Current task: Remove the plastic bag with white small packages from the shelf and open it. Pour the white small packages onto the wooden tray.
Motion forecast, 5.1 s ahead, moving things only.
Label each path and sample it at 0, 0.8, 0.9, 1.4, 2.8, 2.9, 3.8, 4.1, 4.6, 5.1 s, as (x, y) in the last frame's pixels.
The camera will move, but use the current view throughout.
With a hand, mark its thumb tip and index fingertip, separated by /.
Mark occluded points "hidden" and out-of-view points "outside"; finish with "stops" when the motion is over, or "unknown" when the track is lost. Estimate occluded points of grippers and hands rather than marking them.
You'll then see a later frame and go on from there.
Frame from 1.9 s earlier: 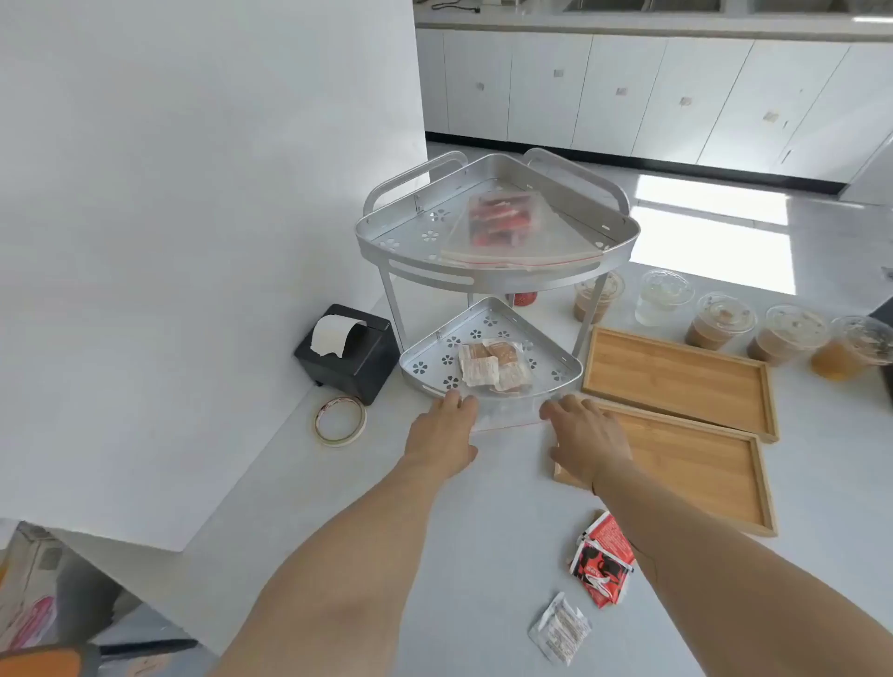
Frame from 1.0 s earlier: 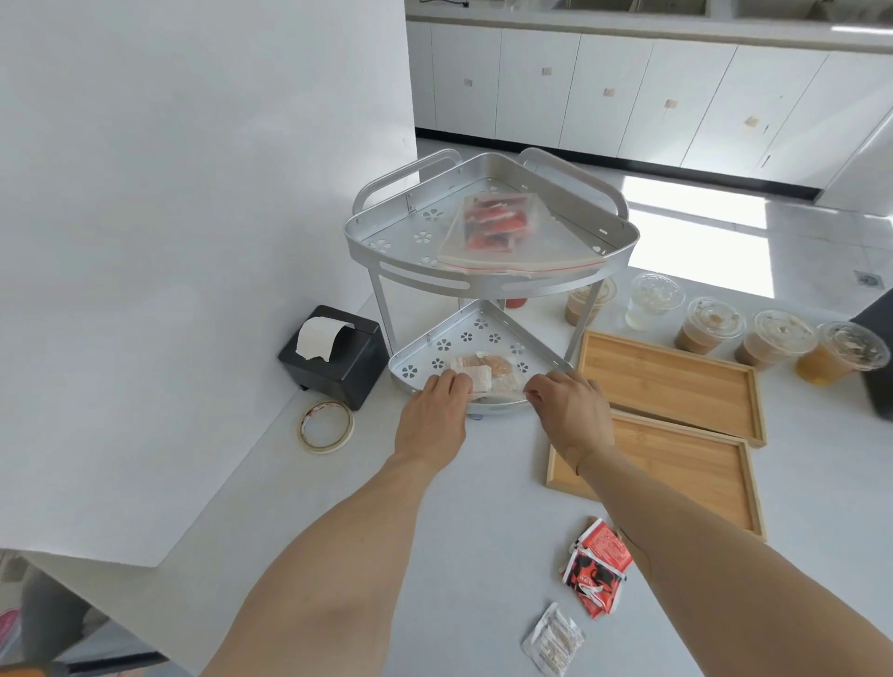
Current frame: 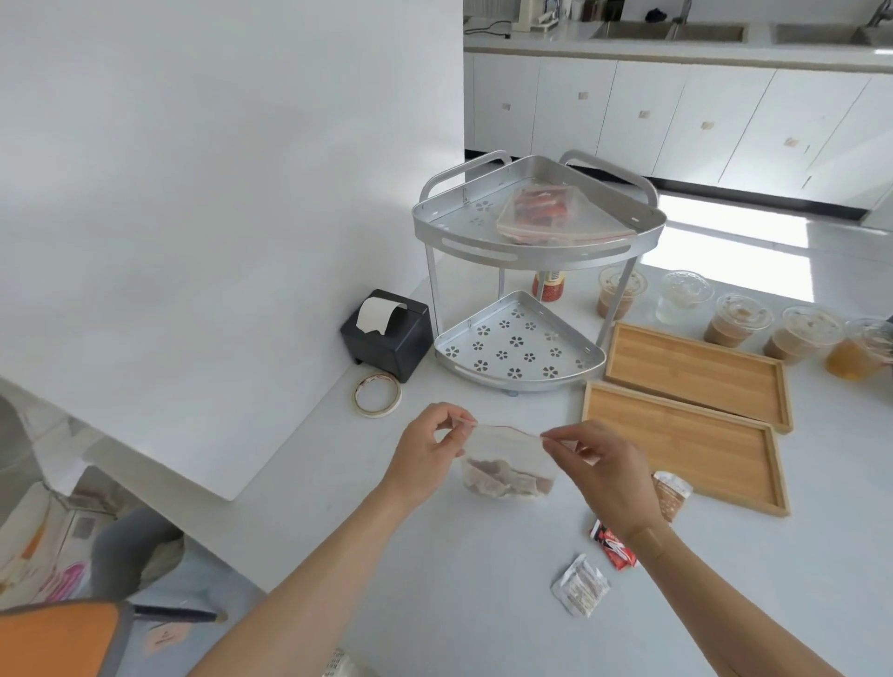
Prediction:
clear zip bag for white packets: (507, 461) (488, 497) (488, 499) (486, 510) (498, 502) (495, 499) (511, 476) (546, 445) (628, 420) (693, 357)
bunch of white and brown packets: (505, 479) hidden hidden hidden (498, 510) (494, 507) (514, 488) (538, 460) (603, 442) (654, 356)
left hand: (466, 425)/(471, 427) (491, 469)/(496, 486) (489, 474)/(495, 486) (485, 486)/(485, 500) (459, 472)/(448, 486) (447, 467)/(438, 480) (500, 428)/(499, 445) (482, 451)/(490, 434) (553, 434)/(555, 432) (630, 328)/(643, 334)
right hand: (548, 449)/(543, 447) (512, 494)/(508, 493) (507, 500)/(504, 492) (477, 503)/(482, 490) (548, 477)/(570, 489) (570, 471)/(591, 482) (516, 434)/(509, 432) (560, 405)/(544, 399) (710, 407)/(693, 399) (763, 370)/(763, 370)

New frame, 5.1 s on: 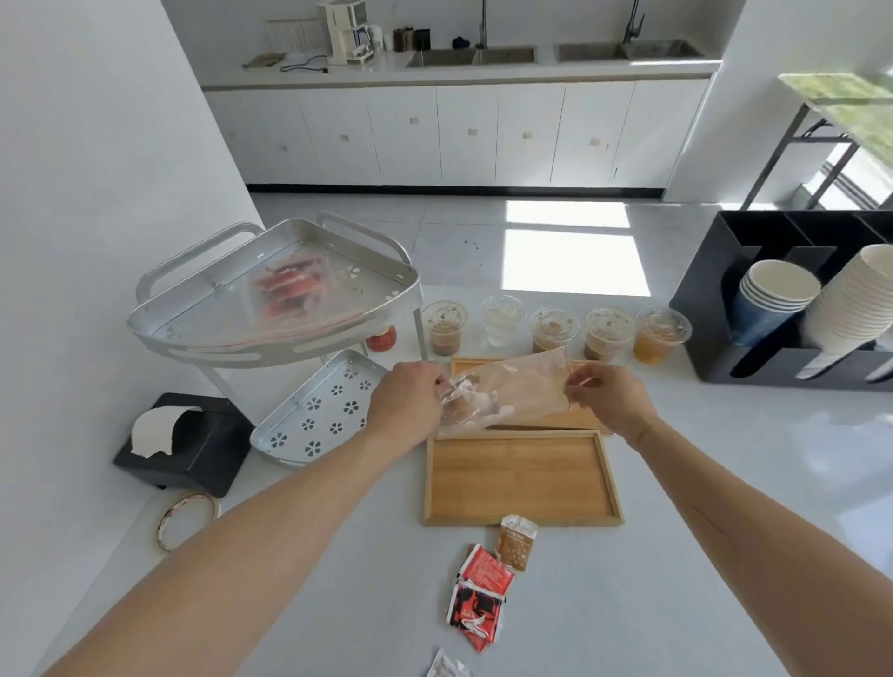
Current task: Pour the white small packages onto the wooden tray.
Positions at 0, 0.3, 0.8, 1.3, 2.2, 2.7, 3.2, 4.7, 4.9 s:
clear zip bag for white packets: (505, 392) (570, 358) (596, 327) (576, 320) (562, 308) (533, 341) outside outside hidden
bunch of white and brown packets: (467, 403) (496, 383) (492, 339) (526, 371) (528, 404) stops
left hand: (431, 385)/(446, 387) (459, 356)/(474, 357) (478, 294)/(493, 308) (512, 278)/(522, 292) (515, 239)/(531, 255) (496, 279)/(516, 278) (321, 445)/(344, 445) outside (163, 666)/(162, 644)
right hand: (567, 391)/(567, 391) (575, 393)/(575, 395) (551, 394)/(549, 397) (542, 397)/(545, 404) (542, 371)/(541, 381) (556, 376)/(561, 383) (485, 465)/(481, 464) outside (342, 608)/(360, 600)

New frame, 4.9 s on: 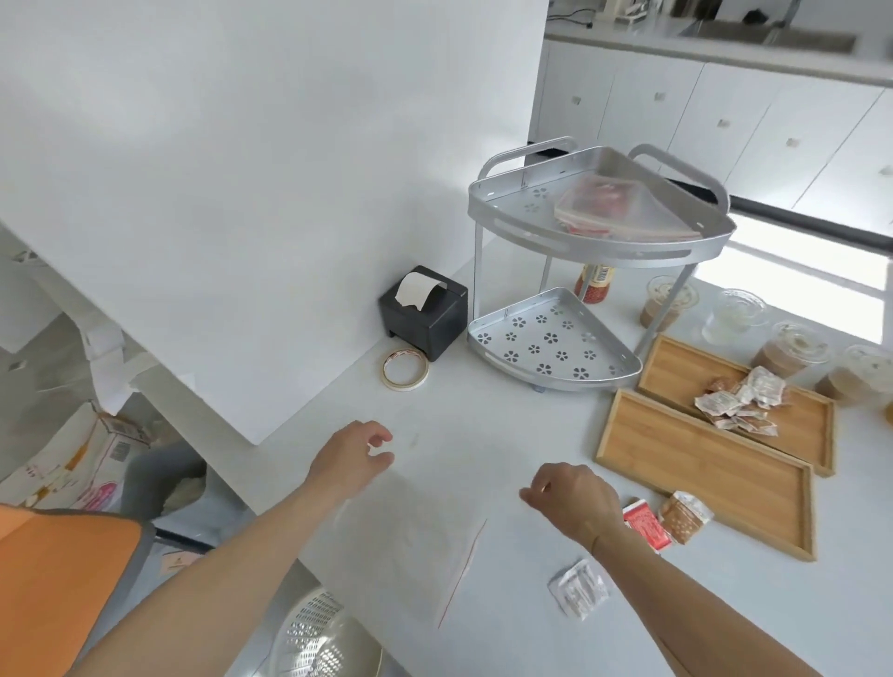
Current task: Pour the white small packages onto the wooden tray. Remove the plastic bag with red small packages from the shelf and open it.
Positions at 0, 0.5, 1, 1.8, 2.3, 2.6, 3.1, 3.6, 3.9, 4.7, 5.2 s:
clear zip bag for red packets: (617, 209) (617, 209) (614, 208) (633, 172) (670, 160) (635, 321) (573, 459) (550, 461) (539, 455) (540, 488) (554, 485)
bunch of red packets: (597, 202) (597, 202) (604, 201) (604, 224) (617, 235) (609, 375) (566, 474) (549, 475) hidden hidden (549, 500)
left hand: (393, 447)/(392, 433) (504, 249)/(508, 222) (564, 210)/(576, 188) (599, 77)/(599, 82) (656, 26)/(661, 13) (584, 240)/(587, 235) (529, 403)/(535, 406) (548, 417)/(530, 399) (545, 455)/(550, 471) (542, 477)/(535, 486) (550, 453)/(545, 464)
right hand: (528, 478)/(538, 482) (698, 267)/(714, 256) (674, 231)/(674, 204) (767, 98)/(741, 89) (855, 58)/(848, 34) (759, 253)/(757, 244) (628, 455)/(619, 450) (568, 477)/(567, 455) (550, 497)/(551, 469) (549, 489)/(546, 494) (569, 458)/(575, 481)

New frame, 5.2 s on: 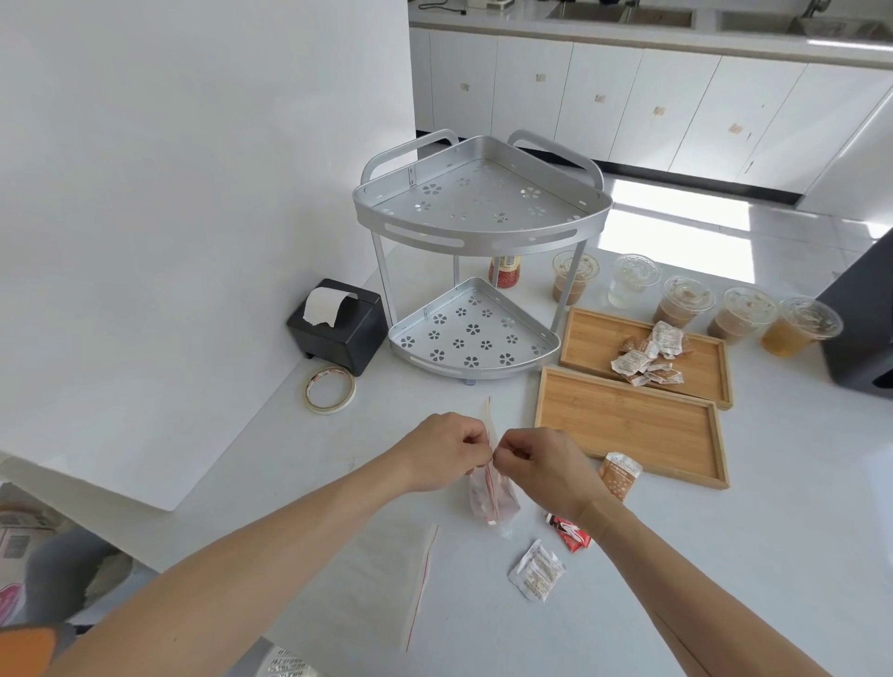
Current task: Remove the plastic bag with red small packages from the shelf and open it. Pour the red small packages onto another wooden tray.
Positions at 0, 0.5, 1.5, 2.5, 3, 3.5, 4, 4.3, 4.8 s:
clear zip bag for red packets: (493, 482) (499, 471) (535, 472) (594, 410) (617, 377) (639, 373) (655, 361) (661, 350) (659, 337)
bunch of red packets: (493, 496) (494, 482) (514, 475) (555, 444) (548, 388) (562, 372) (605, 390) (625, 395) (631, 408)
left hand: (483, 452)/(479, 466) (502, 433)/(496, 449) (524, 420)/(513, 435) (513, 436)/(516, 438) (527, 349)/(532, 354) (572, 320)/(586, 323) (613, 296)/(629, 304) (638, 286)/(653, 298) (638, 263)/(652, 275)
right hand: (501, 453)/(510, 475) (514, 437)/(525, 458) (532, 388)/(540, 429) (619, 372)/(611, 377) (674, 399)/(675, 403) (655, 419)/(657, 425) (650, 413)/(655, 426) (656, 410)/(659, 420) (652, 396)/(652, 408)

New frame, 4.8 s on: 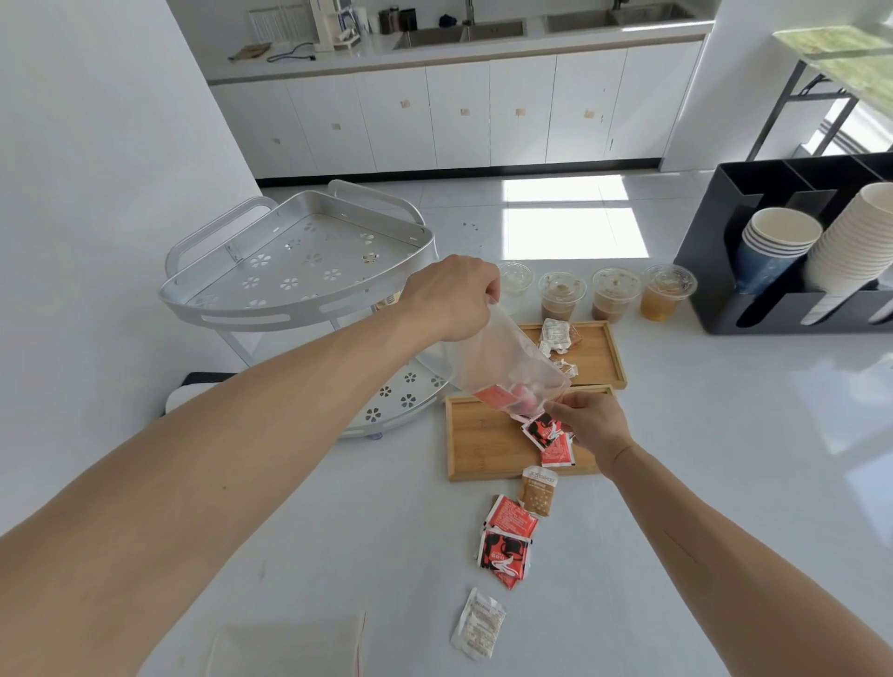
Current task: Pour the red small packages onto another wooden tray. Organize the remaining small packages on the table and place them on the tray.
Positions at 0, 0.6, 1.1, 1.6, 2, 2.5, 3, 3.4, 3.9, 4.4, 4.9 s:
clear zip bag for red packets: (502, 363) (503, 350) (498, 356) (413, 454) (324, 541) (293, 562) (304, 552) stops
red packet: (512, 518) (512, 518) (512, 518) (512, 518) (512, 518) (512, 518) (512, 518) (512, 518) (512, 518) (510, 513) (540, 522)
pair of red and black packets: (504, 556) (504, 556) (504, 556) (504, 556) (504, 556) (504, 556) (504, 556) (504, 556) (504, 556) (504, 559) (474, 537)
left hand: (475, 288)/(493, 295) (485, 266)/(503, 274) (473, 272)/(491, 280) (324, 399)/(332, 403) (259, 484)/(262, 486) (228, 510)/(239, 499) (293, 494)/(293, 478) (415, 504)/(415, 491) (506, 565)/(504, 522) (499, 566)/(494, 530) (464, 537)/(468, 520)
right hand: (543, 403)/(547, 415) (533, 397)/(538, 411) (531, 398)/(532, 412) (484, 442)/(480, 447) (404, 514)/(415, 484) (375, 522)/(377, 506) (437, 493)/(442, 487) (539, 514)/(542, 507) (518, 511)/(517, 490) (503, 511)/(508, 501) (544, 516)/(541, 504)

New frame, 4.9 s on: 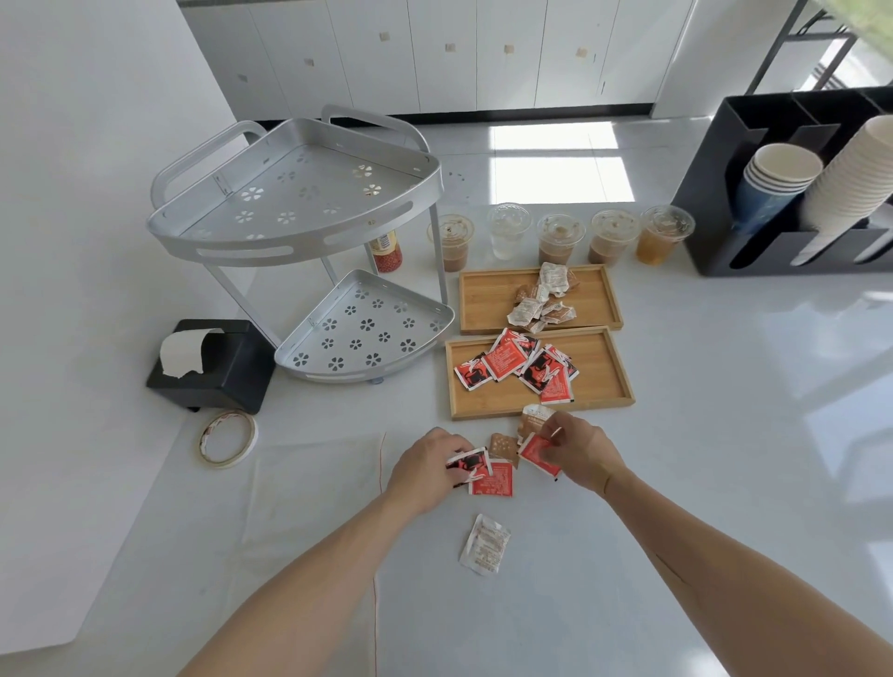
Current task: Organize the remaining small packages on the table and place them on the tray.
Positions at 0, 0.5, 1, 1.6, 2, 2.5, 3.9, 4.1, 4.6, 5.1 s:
red packet: (541, 454) (567, 496) (595, 512) (619, 410) (599, 375) (589, 372) (599, 374) stops
pair of red and black packets: (479, 470) (493, 482) (498, 486) (494, 399) (495, 388) (497, 385) (493, 391) stops
brown and white packet: (534, 422) (534, 422) (534, 422) (534, 422) (534, 422) (534, 422) (539, 428) (548, 425) (582, 477) (589, 529)
brown and white packet: (504, 448) (504, 448) (504, 448) (504, 448) (504, 448) (504, 448) (508, 457) (502, 450) (489, 496) (486, 543)
white packet: (484, 544) (484, 544) (484, 544) (484, 544) (484, 544) (484, 544) (484, 544) (484, 544) (484, 544) (483, 564)
left hand: (469, 470)/(473, 455) (486, 489)/(488, 453) (481, 490)/(487, 471) (490, 396)/(493, 381) (488, 383)/(498, 365) (491, 377)/(489, 356) (504, 462)/(496, 443) (498, 455)/(493, 440) (492, 518)/(481, 476) (481, 561)/(473, 513)
right hand: (546, 448)/(542, 438) (575, 491)/(562, 470) (608, 503)/(585, 485) (625, 396)/(606, 392) (604, 358)/(587, 358) (600, 356)/(587, 349) (543, 428)/(540, 408) (547, 421)/(549, 409) (581, 471)/(573, 462) (599, 522)/(575, 502)

